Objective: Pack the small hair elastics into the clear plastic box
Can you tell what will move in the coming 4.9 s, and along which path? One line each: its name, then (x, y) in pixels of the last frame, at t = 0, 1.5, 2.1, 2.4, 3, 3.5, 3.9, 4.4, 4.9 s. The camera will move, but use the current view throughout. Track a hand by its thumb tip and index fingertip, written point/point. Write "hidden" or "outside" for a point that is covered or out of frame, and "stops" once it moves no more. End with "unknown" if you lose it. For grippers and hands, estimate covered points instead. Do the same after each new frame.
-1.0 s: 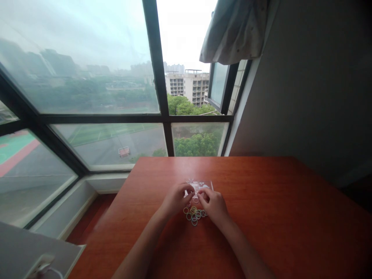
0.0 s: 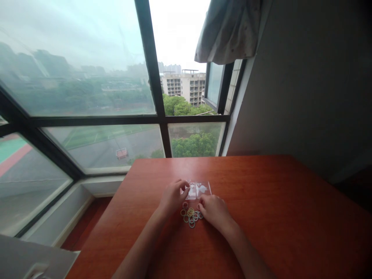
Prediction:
pink hair elastic: (185, 205) (185, 205) (185, 204) (184, 193) (185, 183) (184, 186) (185, 184) hidden hidden
left hand: (188, 189)/(189, 190) (181, 198)/(182, 200) (185, 205)/(185, 208) (183, 194)/(184, 195) (184, 182)/(184, 183) (180, 187)/(182, 188) (182, 183)/(183, 184) (183, 183)/(183, 183) (187, 179)/(186, 179)
right hand: (201, 204)/(201, 206) (196, 203)/(195, 204) (198, 203)/(196, 204) (198, 203)/(196, 204) (198, 203)/(196, 204) (195, 207)/(194, 209) stops

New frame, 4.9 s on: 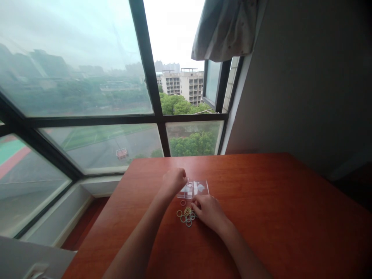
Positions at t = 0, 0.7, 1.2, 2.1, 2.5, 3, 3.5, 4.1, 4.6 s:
pink hair elastic: (183, 202) (183, 202) (183, 203) (184, 193) (188, 183) hidden hidden hidden hidden
pale yellow hair elastic: (180, 213) (180, 213) (180, 213) (180, 213) (180, 213) (180, 213) (186, 210) (187, 205) (184, 197)
left hand: (184, 178)/(184, 178) (179, 183)/(180, 180) (179, 208)/(181, 209) (181, 197)/(182, 199) (185, 183)/(186, 185) (176, 216)/(179, 216) (181, 210)/(184, 214) (186, 207)/(187, 209) (184, 199)/(185, 201)
right hand: (194, 204)/(194, 207) (192, 205)/(190, 207) (193, 208)/(190, 210) (196, 205)/(194, 208) (197, 204)/(196, 208) (205, 211)/(201, 213) (201, 210)/(197, 212) (195, 209)/(192, 211) (197, 201)/(195, 201)

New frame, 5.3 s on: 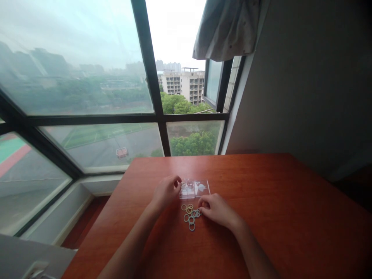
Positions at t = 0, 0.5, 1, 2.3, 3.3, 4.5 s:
yellow hair elastic: (189, 210) (189, 210) (189, 210) (189, 210) (189, 210) (191, 196)
left hand: (180, 185)/(181, 184) (183, 195)/(185, 197) (182, 195)/(184, 197) (180, 190)/(181, 191) (188, 197)/(189, 199) (189, 197)/(190, 200)
right hand: (203, 209)/(199, 211) (202, 211)/(198, 213) (201, 210)/(198, 212) (198, 199)/(196, 201) (193, 201)/(191, 202) (194, 197)/(194, 199)

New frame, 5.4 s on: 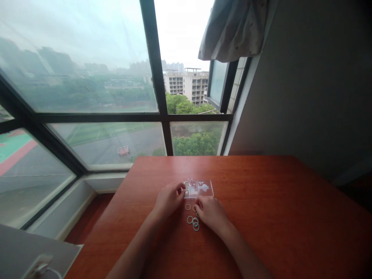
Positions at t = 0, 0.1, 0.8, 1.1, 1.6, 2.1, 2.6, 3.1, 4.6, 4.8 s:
yellow hair elastic: (195, 208) (195, 208) (190, 203) (191, 204) (195, 196) (195, 196) (193, 192) (190, 186) hidden hidden
pale yellow hair elastic: (188, 207) (188, 207) (188, 207) (189, 207) (196, 197) (196, 197) (198, 192) hidden hidden hidden
left hand: (183, 192)/(185, 193) (183, 191)/(185, 191) (183, 190)/(184, 191) (183, 191)/(185, 192) (191, 197)/(193, 199) (192, 197)/(194, 199) (193, 193)/(193, 196) (188, 190)/(190, 191) unknown
right hand: (198, 205)/(197, 207) (197, 206)/(198, 208) (192, 204)/(192, 205) (192, 206)/(192, 208) (200, 197)/(198, 198) (199, 197)/(198, 197) (202, 195)/(200, 196) (205, 209)/(202, 211) (202, 199)/(199, 200) (202, 199)/(199, 200)

